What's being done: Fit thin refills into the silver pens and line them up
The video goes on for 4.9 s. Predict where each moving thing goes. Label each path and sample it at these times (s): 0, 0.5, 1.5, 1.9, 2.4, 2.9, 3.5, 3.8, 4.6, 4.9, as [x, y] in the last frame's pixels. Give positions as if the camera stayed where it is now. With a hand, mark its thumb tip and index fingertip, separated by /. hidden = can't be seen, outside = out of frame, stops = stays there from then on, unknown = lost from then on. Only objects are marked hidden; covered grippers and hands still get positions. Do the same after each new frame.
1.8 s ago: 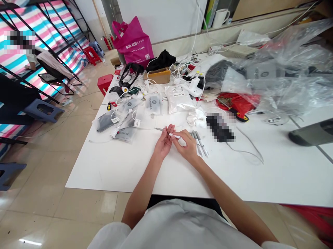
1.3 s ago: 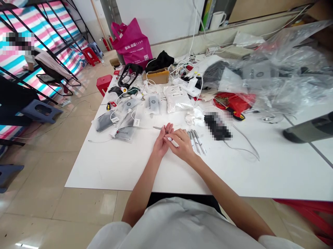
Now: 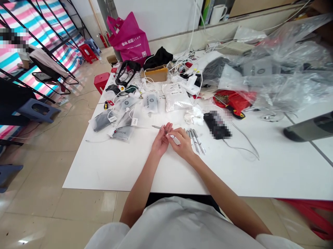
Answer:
silver-grey pen section: [156, 127] [156, 126] [156, 128] [157, 128] [159, 126] [153, 127] [155, 126] [157, 126] [162, 128] [165, 128]
white pen barrel: [174, 138] [173, 138] [171, 140] [175, 137] [176, 137] [183, 131] [177, 137] [181, 136] [182, 133] [185, 133]
left hand: [162, 128]/[165, 125] [161, 128]/[164, 124] [162, 128]/[165, 124] [164, 128]/[167, 126] [166, 128]/[168, 126] [159, 127]/[161, 125] [162, 127]/[164, 126] [163, 127]/[165, 126] [171, 130]/[172, 130] [173, 132]/[175, 131]
right hand: [169, 136]/[168, 135] [169, 137]/[167, 135] [166, 137]/[165, 136] [169, 134]/[168, 132] [170, 134]/[170, 133] [178, 131]/[178, 134] [173, 137]/[173, 138] [175, 135]/[175, 135] [171, 134]/[179, 136] [176, 131]/[175, 131]

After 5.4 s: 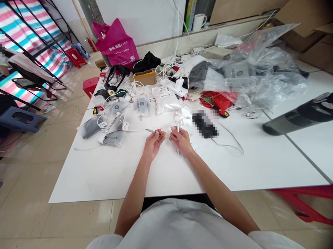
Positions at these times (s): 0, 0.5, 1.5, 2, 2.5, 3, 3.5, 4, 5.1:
silver-grey pen section: [150, 131] [147, 133] [146, 131] [146, 132] [147, 132] [139, 132] [151, 126] [158, 130] [154, 129]
white pen barrel: [178, 130] [175, 132] [174, 132] [173, 134] [174, 132] [165, 139] [172, 128] [176, 133] [178, 131]
left hand: [158, 132]/[159, 130] [157, 132]/[157, 130] [156, 131]/[157, 129] [156, 131]/[157, 131] [156, 131]/[157, 130] [146, 129]/[148, 129] [156, 128]/[156, 133] [163, 132]/[164, 136] [160, 131]/[162, 134]
right hand: [173, 128]/[172, 132] [169, 130]/[168, 134] [167, 132]/[167, 135] [166, 133]/[165, 133] [167, 133]/[168, 134] [163, 144]/[164, 143] [163, 133]/[171, 132] [167, 135]/[171, 135] [167, 135]/[178, 135]

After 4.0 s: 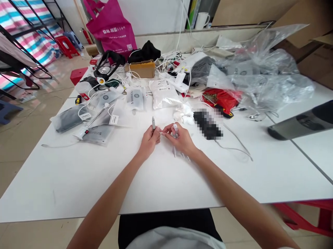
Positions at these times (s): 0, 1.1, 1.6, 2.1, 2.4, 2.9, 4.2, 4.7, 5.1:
silver-grey pen section: [153, 124] [149, 123] [154, 124] [157, 125] [158, 125] [147, 122] [156, 123] stops
white pen barrel: [176, 129] [179, 127] [180, 128] [175, 132] [178, 128] [183, 127] [173, 131] [179, 128] [184, 124]
left hand: [161, 127]/[160, 132] [156, 126]/[158, 130] [161, 128]/[162, 132] [163, 130]/[164, 136] [164, 131]/[167, 134] [156, 125]/[158, 127] [162, 130]/[166, 129] [164, 132]/[166, 133] [164, 131]/[167, 133]
right hand: [164, 132]/[169, 132] [165, 130]/[178, 133] [164, 131]/[177, 134] [163, 133]/[165, 133] [165, 130]/[175, 134] [168, 128]/[180, 133] [172, 131]/[168, 131] [172, 129]/[171, 129] [169, 128]/[183, 130]

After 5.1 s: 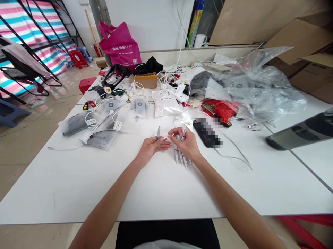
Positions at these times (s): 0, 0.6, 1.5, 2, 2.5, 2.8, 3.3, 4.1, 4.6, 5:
silver-grey pen section: [158, 133] [156, 132] [157, 133] [147, 131] [144, 128] [143, 128] [145, 129] [146, 133] stops
white pen barrel: [184, 131] [182, 132] [174, 141] [184, 132] [170, 141] [170, 141] [170, 141] [172, 138] stops
left hand: [164, 138]/[167, 140] [162, 137]/[165, 138] [164, 139]/[167, 139] [153, 131]/[159, 131] [149, 129]/[157, 127] [150, 129]/[157, 127] [153, 130]/[162, 130] [156, 132]/[163, 136] stops
right hand: [169, 136]/[182, 137] [167, 136]/[180, 138] [168, 140]/[166, 140] [171, 132]/[181, 136] [157, 144]/[168, 146] [158, 143]/[168, 146] [159, 142]/[170, 146] [165, 139]/[166, 139] [166, 138]/[168, 138] [166, 138]/[168, 139]

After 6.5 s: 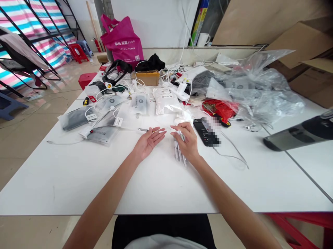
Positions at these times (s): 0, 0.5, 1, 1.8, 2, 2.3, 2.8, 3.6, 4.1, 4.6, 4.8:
silver-grey pen section: [144, 130] [147, 131] [149, 131] stops
white pen barrel: [181, 134] [173, 143] [169, 145] [168, 145] stops
left hand: [153, 127]/[160, 129] [157, 129]/[163, 131] [159, 130]/[166, 132] [160, 131]/[166, 133] stops
right hand: [173, 133]/[170, 127] [165, 141]/[161, 135] [162, 144]/[157, 138] [161, 145]/[156, 139] [161, 146]/[156, 140] [161, 146]/[155, 140] [160, 146]/[154, 140] [162, 146]/[156, 140] [161, 144]/[161, 143] [160, 145]/[156, 143] [160, 145]/[155, 142]

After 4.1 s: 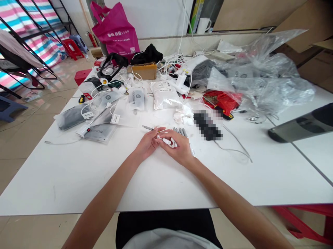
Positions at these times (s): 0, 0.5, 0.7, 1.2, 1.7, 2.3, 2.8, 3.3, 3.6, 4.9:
right hand: [159, 140]/[158, 139] [158, 142]/[153, 139] [158, 142]/[152, 138] [158, 143]/[153, 141] [159, 143]/[153, 141] [159, 143]/[153, 142] [158, 144]/[152, 141] [158, 142]/[154, 140] [159, 140]/[156, 136] [159, 142]/[155, 143]

